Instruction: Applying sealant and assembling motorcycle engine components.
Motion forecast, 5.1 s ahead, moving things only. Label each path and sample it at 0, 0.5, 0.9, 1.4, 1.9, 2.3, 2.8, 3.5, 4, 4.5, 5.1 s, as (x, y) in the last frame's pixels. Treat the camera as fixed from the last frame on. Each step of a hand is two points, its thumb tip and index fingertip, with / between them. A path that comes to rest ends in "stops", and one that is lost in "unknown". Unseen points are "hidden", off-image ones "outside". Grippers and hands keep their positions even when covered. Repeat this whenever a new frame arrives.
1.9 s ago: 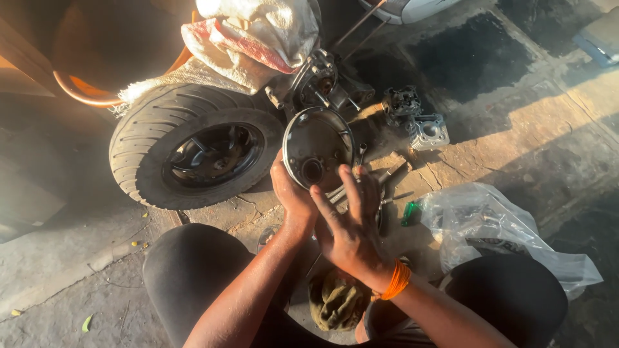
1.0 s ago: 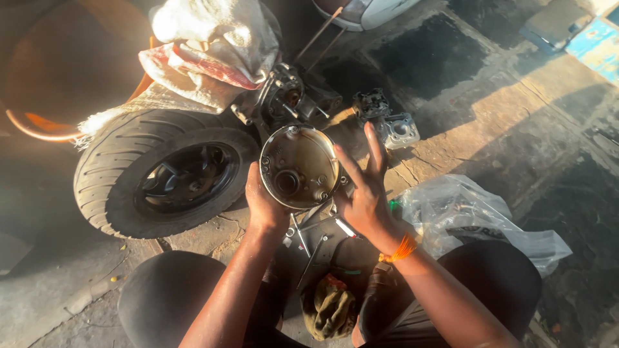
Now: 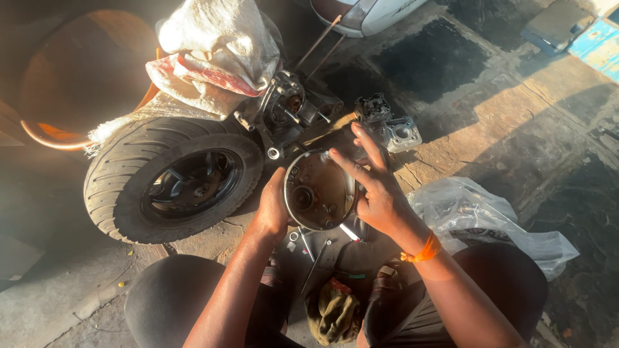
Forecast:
left hand: (281, 171)/(302, 178) (289, 176)/(304, 182) (293, 182)/(300, 171) (301, 186)/(301, 174) (307, 188)/(300, 170) (307, 179)/(324, 185) (302, 176)/(324, 183) (303, 182)/(312, 174) (299, 183)/(310, 180) (295, 184)/(305, 173) (295, 178)/(316, 173)
right hand: (362, 187)/(329, 154) (376, 176)/(352, 146) (327, 199)/(344, 153) (349, 194)/(338, 162) (330, 218)/(310, 197) (336, 203)/(316, 178) (324, 219)/(306, 194) (357, 195)/(342, 170) (350, 195)/(341, 173) (343, 194)/(329, 160) (313, 222)/(311, 180)

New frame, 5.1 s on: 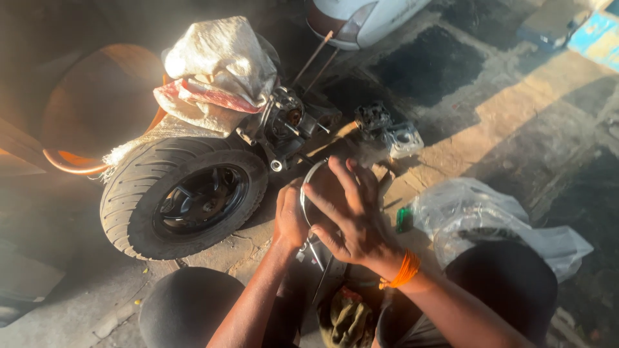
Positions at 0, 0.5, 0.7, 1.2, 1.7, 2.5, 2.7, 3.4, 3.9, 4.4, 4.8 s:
round metal engine cover plate: (322, 191) (309, 186) (297, 178) (282, 172) (294, 167) (308, 167) (308, 164) (310, 167) (293, 164) (299, 172) (302, 177)
left hand: (296, 187)/(317, 182) (291, 190)/(299, 175) (284, 188)/(277, 183) (253, 174)/(272, 172) (281, 185)/(278, 183) (284, 186)/(294, 169) (293, 187)/(300, 173) (322, 190)/(314, 181) (292, 171)/(296, 179) (299, 174)/(307, 184) (302, 179)/(309, 190)
right hand: (313, 227)/(307, 186) (330, 200)/(341, 159) (332, 208)/(341, 162) (318, 229)/(322, 186) (297, 242)/(300, 198) (313, 232)/(318, 191) (304, 233)/(308, 186) (338, 186)/(341, 181) (324, 192)/(329, 178) (320, 193)/(327, 173) (326, 199)/(321, 180)

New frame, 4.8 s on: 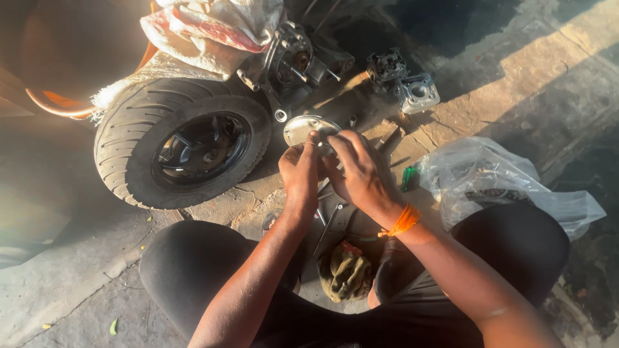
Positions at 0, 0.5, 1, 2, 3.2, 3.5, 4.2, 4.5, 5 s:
round metal engine cover plate: (311, 132) (317, 141) (332, 140) (400, 116) (345, 114) (351, 124) (345, 112) (338, 100) (312, 74)
left hand: (311, 134)/(317, 148) (315, 146)/(306, 154) (354, 157)/(346, 158) (354, 86)/(336, 81) (321, 152)/(301, 142) (319, 147)/(305, 132) (330, 180)/(319, 174) (337, 199)/(326, 196) (351, 203)/(341, 197)
right hand: (336, 157)/(333, 137) (327, 166)/(336, 140) (347, 140)/(356, 129) (422, 101)/(402, 92) (385, 107)/(372, 86) (387, 106)/(367, 100) (372, 91)/(357, 77) (373, 83)/(358, 75) (310, 94)/(313, 79)

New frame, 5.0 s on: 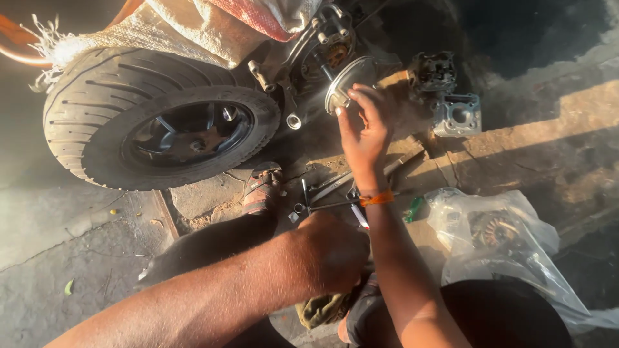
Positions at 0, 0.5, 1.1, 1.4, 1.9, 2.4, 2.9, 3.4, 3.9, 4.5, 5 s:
round metal engine cover plate: (350, 85) (350, 84) (348, 77) (339, 72) (339, 73) (333, 74) (330, 76) (325, 78) (324, 77) (324, 78) (331, 79)
left hand: (351, 283)/(340, 264) (344, 278)/(342, 271) (353, 273)/(352, 241) (354, 274)/(351, 239) (362, 266)/(356, 232) (362, 269)/(350, 237) (354, 274)/(336, 252) (363, 259)/(350, 231) (362, 257)/(347, 232) (366, 258)/(350, 234) (301, 147)/(298, 124)
right hand: (340, 109)/(350, 92) (329, 107)/(373, 85) (324, 105)/(364, 87) (319, 97)/(356, 76) (319, 95)/(357, 74) (316, 96)/(348, 74) (314, 93)/(349, 70) (301, 98)/(353, 66) (303, 93)/(351, 64) (302, 91)/(348, 67) (308, 102)/(355, 70)

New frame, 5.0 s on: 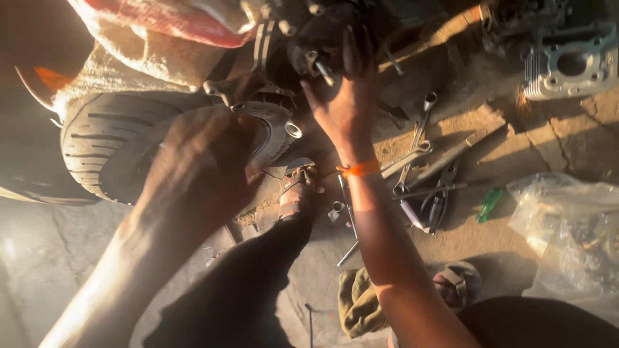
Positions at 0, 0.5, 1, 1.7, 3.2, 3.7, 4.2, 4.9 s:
round metal engine cover plate: (322, 46) (331, 58) (333, 57) (336, 62) (333, 62) (325, 50) stops
left hand: (263, 166)/(254, 138) (265, 76)/(210, 24) (261, 76)/(241, 52) (263, 80)/(245, 63) (269, 82)/(253, 66) (252, 65)/(237, 26) (294, 52)/(255, 32) (293, 58)/(250, 24)
right hand: (303, 81)/(348, 29) (309, 82)/(353, 33) (307, 78)/(359, 16) (314, 78)/(353, 28) (310, 64)/(340, 19) (348, 71)/(362, 12) (347, 27)/outside (340, 30)/outside

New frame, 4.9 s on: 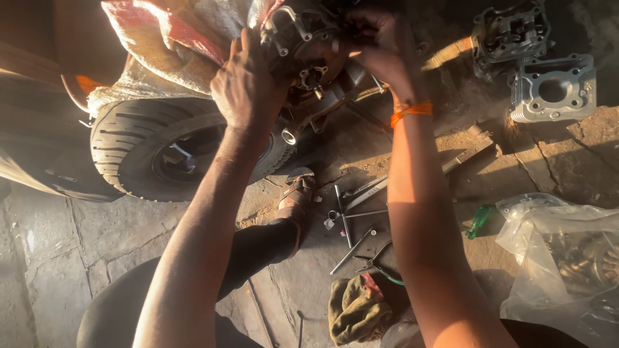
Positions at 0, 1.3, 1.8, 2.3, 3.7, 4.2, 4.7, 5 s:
T-handle socket wrench: (377, 213) (377, 213) (377, 213) (377, 213) (421, 179) (455, 153) (408, 149) (389, 123)
right hand: (338, 47)/(342, 17) (347, 49)/(364, 29) unknown

